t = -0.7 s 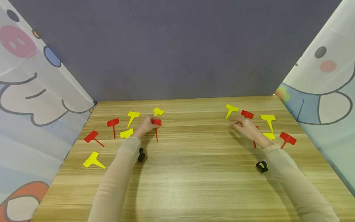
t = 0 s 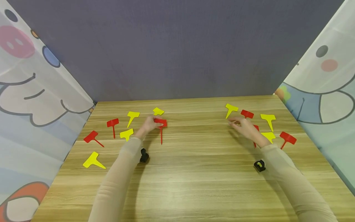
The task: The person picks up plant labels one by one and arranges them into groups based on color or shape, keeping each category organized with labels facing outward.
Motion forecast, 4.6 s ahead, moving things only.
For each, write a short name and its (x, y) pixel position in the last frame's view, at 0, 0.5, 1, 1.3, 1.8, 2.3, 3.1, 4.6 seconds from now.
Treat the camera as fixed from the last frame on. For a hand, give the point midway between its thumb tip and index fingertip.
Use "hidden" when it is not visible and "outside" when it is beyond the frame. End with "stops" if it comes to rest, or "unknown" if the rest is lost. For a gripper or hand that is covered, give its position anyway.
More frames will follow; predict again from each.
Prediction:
red T-shaped plant label: (161, 126) (168, 127) (171, 128) (173, 128) (174, 127) stops
left hand: (161, 122) (168, 124) (172, 125) (173, 125) (176, 125) stops
right hand: (231, 122) (228, 122) (225, 122) (223, 123) (222, 124) (221, 124) (222, 123) (244, 114)

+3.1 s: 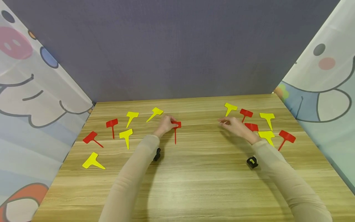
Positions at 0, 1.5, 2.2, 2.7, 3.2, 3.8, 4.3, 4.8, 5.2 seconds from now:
red T-shaped plant label: (246, 115) (246, 115) (246, 115) (245, 114) (245, 114) (245, 113) (246, 113) (244, 113) (238, 111)
right hand: (221, 123) (243, 113) (248, 112) (248, 112) (249, 113) (250, 114) (249, 112) (250, 108) (244, 107)

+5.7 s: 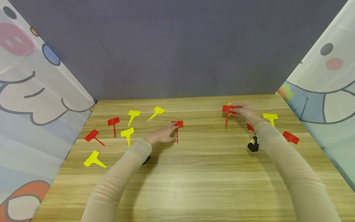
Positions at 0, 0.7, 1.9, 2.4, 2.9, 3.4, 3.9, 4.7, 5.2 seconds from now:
red T-shaped plant label: (229, 112) (211, 116) (194, 123) (192, 123) stops
right hand: (231, 107) (214, 112) (194, 119) (192, 120) (188, 121) (190, 122) (188, 122) (193, 120) (201, 120)

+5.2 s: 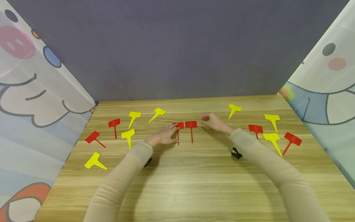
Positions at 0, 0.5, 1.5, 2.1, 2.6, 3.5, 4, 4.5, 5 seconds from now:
right hand: (202, 121) (210, 122) (234, 122) (245, 123) (251, 123) (256, 127) stops

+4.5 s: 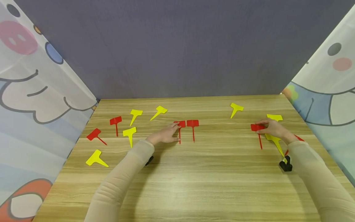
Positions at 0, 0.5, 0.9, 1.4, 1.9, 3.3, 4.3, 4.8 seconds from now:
red T-shaped plant label: (258, 129) (258, 129) (258, 129) (257, 128) (251, 127) (219, 124) (210, 123) (208, 123)
right hand: (259, 129) (259, 129) (259, 128) (259, 127) (254, 122) (220, 120) (210, 119) (208, 120)

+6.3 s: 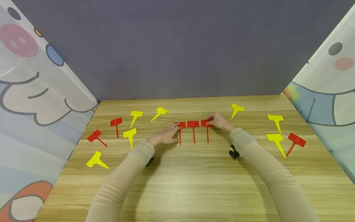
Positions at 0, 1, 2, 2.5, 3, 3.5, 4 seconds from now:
right hand: (206, 123) (215, 119) (237, 120) (248, 121) (262, 121) (275, 124) (287, 128)

